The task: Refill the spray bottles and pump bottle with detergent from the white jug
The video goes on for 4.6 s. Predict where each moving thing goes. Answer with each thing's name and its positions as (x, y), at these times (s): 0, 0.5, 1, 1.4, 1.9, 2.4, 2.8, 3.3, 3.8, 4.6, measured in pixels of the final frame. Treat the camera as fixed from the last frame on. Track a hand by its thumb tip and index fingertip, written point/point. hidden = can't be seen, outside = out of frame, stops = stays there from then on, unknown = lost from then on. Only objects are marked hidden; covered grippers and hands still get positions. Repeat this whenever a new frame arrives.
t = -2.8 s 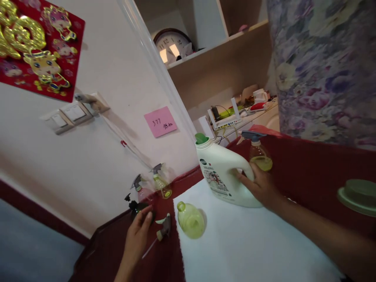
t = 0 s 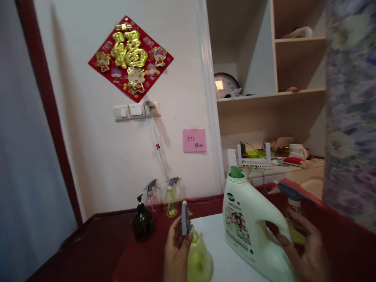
grey trigger spray head with tube: (186, 219) (188, 222) (189, 224) (191, 231) (196, 227) (195, 233) (195, 230) (193, 230) stops
left hand: (191, 230)/(184, 216) (193, 234)/(188, 219) (195, 236)/(190, 219) (200, 246)/(192, 222) (207, 257)/(202, 239) (205, 254)/(202, 240) (206, 254)/(202, 238) (202, 242)/(195, 235) (204, 240)/(196, 236) (205, 237)/(196, 234)

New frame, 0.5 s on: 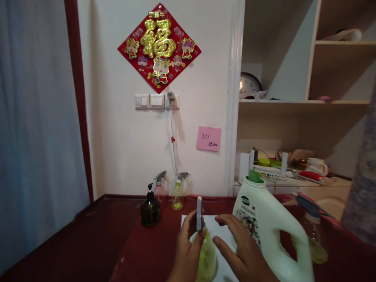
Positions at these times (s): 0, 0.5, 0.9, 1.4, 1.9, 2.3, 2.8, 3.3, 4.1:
grey trigger spray head with tube: (200, 215) (200, 217) (202, 224) (207, 221) (205, 226) (204, 224) (203, 224) stops
left hand: (204, 227)/(199, 212) (206, 230)/(201, 213) (211, 240)/(202, 215) (215, 252)/(210, 234) (213, 248)/(210, 235) (214, 249)/(210, 233) (211, 236)/(204, 229) (214, 235)/(205, 230) (215, 232)/(205, 227)
right hand: (217, 236)/(215, 221) (203, 220)/(197, 203) (209, 226)/(197, 220) (210, 227)/(203, 225) (209, 231)/(205, 231) (209, 231)/(205, 229) (205, 228)/(204, 229) (200, 221)/(203, 229) (201, 222)/(202, 227)

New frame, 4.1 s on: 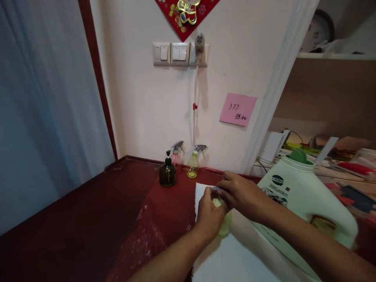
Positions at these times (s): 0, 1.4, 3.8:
grey trigger spray head with tube: (220, 193) (228, 191) hidden
left hand: (235, 201)/(223, 195) (213, 184)/(222, 190) (215, 177)/(212, 175)
right hand: (220, 190)/(219, 194) (229, 230)/(236, 210) unknown

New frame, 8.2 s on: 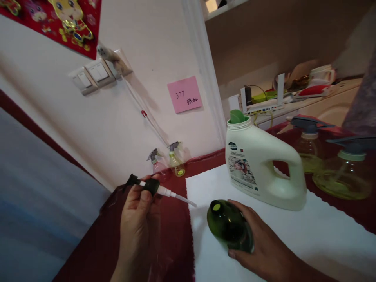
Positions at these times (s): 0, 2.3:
black pump head with tube: (148, 186) (143, 216)
left hand: (148, 186)/(146, 179) (233, 258)/(214, 193)
right hand: (235, 251)/(228, 202) (301, 164)/(303, 144)

